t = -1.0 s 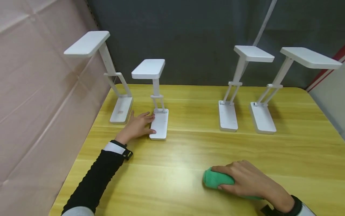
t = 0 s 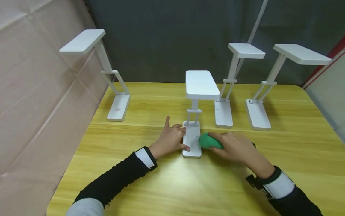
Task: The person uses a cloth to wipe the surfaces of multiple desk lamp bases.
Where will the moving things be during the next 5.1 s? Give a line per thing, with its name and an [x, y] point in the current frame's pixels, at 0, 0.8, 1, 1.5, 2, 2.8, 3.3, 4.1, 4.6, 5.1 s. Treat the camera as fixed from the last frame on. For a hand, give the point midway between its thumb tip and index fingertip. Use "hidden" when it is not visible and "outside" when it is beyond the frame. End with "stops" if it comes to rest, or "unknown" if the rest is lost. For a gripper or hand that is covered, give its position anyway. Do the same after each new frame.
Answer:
green cloth: [209, 142] [202, 141] [202, 154] [195, 131] [190, 131] [193, 128] [193, 146] [206, 127] [206, 146] [212, 137]
left hand: [188, 145] [188, 144] [188, 145] [187, 136] stops
right hand: [211, 144] [207, 144] [207, 158] [199, 133] [193, 138] [200, 131] [201, 148] [213, 133] [212, 152] [216, 142]

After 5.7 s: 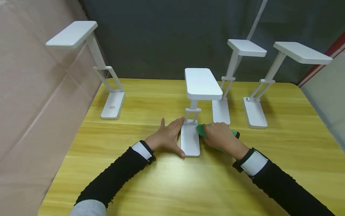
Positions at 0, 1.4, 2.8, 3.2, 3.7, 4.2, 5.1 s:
green cloth: [203, 130] [205, 135] [194, 165] [198, 166] [182, 163] [205, 163] [193, 138]
right hand: [208, 135] [208, 140] [196, 166] [199, 169] [183, 163] [208, 164] [195, 141]

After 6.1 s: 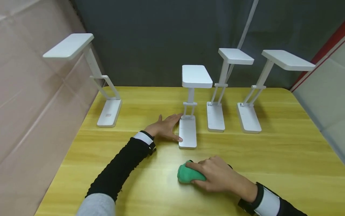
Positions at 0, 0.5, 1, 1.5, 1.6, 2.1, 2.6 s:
green cloth: [189, 173] [191, 172] [191, 174] [192, 174] [193, 173] [193, 173] [200, 170]
small white folding desk lamp: [190, 101] [191, 87] stops
large white folding desk lamp: [97, 73] [97, 73] [97, 73] [96, 74] [97, 73] [111, 90] [155, 113]
left hand: [183, 127] [185, 113] [158, 109] [110, 111] [111, 112] [124, 131] [163, 155]
right hand: [190, 175] [192, 174] [191, 176] [192, 176] [193, 176] [194, 175] [201, 172]

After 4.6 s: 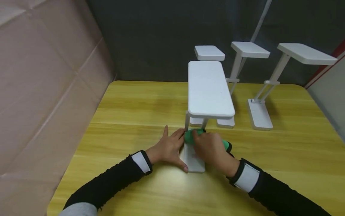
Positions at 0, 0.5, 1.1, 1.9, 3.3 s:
green cloth: [193, 136] [189, 155] [204, 136] [213, 165] [215, 141]
right hand: [197, 142] [193, 159] [205, 140] [212, 164] [219, 146]

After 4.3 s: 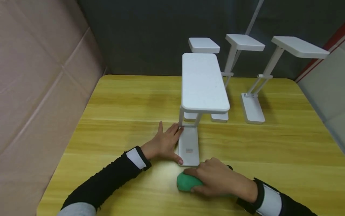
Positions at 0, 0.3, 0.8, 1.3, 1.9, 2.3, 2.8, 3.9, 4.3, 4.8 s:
green cloth: [188, 182] [183, 175] [205, 179] [190, 176] [210, 132] [205, 139] [204, 177] [192, 155] [185, 134] [190, 169]
right hand: [189, 185] [184, 176] [204, 180] [191, 178] [216, 135] [211, 143] [205, 173] [192, 154] [189, 138] [193, 170]

